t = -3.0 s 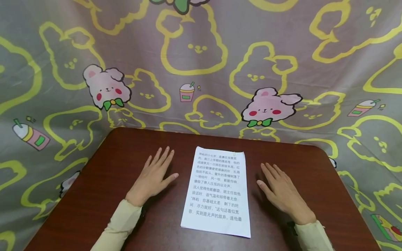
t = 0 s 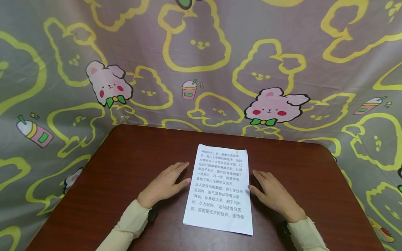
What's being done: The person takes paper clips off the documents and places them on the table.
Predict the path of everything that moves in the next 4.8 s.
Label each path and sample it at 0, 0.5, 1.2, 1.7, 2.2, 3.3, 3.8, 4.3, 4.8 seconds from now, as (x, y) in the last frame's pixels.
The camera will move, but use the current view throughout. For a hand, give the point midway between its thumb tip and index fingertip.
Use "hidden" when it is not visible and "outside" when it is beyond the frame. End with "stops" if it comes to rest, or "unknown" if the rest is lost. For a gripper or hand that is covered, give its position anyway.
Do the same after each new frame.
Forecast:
stack of printed white paper: (220, 187) (220, 187) (220, 187) (219, 187) (217, 188) (214, 183) (214, 180) (214, 176) (215, 174)
yellow paper clip: (237, 151) (237, 151) (237, 151) (237, 151) (236, 151) (232, 143) (232, 139) (236, 134) (239, 132)
left hand: (189, 172) (191, 174) (195, 177) (196, 178) (195, 180) (187, 174) (185, 172) (185, 169) (186, 167)
right hand: (251, 179) (250, 179) (247, 176) (247, 175) (247, 175) (244, 173) (245, 171) (247, 166) (250, 163)

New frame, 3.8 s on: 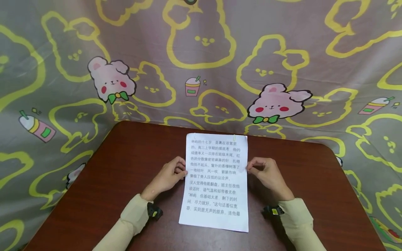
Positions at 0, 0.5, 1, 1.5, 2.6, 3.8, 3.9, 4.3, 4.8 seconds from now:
stack of printed white paper: (216, 178) (216, 174) stops
yellow paper clip: (235, 137) (238, 133) (242, 131) (246, 128) (249, 130) stops
pink paper clip: (194, 135) (194, 130) (193, 128) (193, 127) (194, 127) stops
left hand: (187, 170) (187, 167) (188, 165) (185, 162) stops
right hand: (247, 170) (249, 165) (252, 162) (256, 156) (257, 157) (254, 142) (254, 140) (252, 133) (249, 131)

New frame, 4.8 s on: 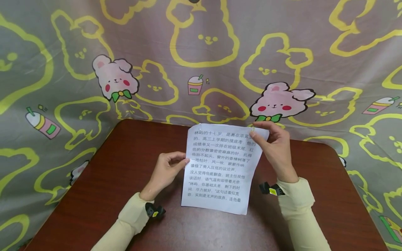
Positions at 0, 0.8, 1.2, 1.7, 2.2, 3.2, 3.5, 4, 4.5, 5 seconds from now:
yellow paper clip: (252, 130) (252, 129) (253, 129) (260, 125) (269, 124) (275, 144) (273, 151) (269, 159) (266, 171) (266, 174)
right hand: (252, 129) (252, 129) (252, 129) (258, 126) (267, 124) (276, 141) (272, 147) (268, 157) (267, 169) (267, 173)

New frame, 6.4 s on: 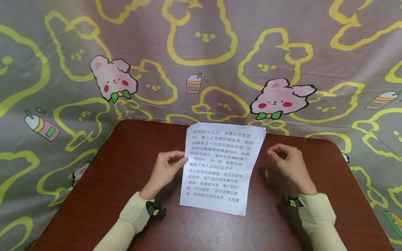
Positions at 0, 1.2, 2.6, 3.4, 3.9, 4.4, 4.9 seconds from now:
pink paper clip: (198, 126) (199, 126) (202, 127) (201, 129) (201, 129) (203, 126) (214, 119)
right hand: (268, 152) (248, 118) (201, 127) (198, 130) (198, 131) (200, 129) (209, 122)

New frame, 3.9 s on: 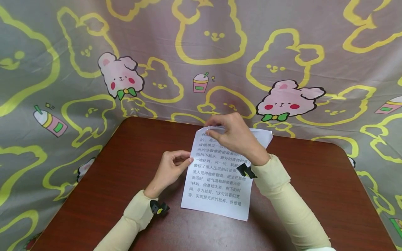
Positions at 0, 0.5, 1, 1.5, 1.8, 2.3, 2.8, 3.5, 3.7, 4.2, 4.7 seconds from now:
stack of printed white paper: (222, 172) (222, 173) (222, 172) (221, 170) (220, 169) (218, 168) (217, 168) (216, 168) (215, 169) (214, 170) (212, 175)
pink paper clip: (208, 129) (210, 126) (221, 119) (236, 119) (246, 121) (260, 131) (265, 142) (263, 159) (262, 161) (259, 165) (259, 168)
right hand: (204, 131) (206, 129) (216, 122) (231, 121) (241, 122) (257, 131) (263, 142) (262, 159) (261, 161) (259, 165) (259, 168)

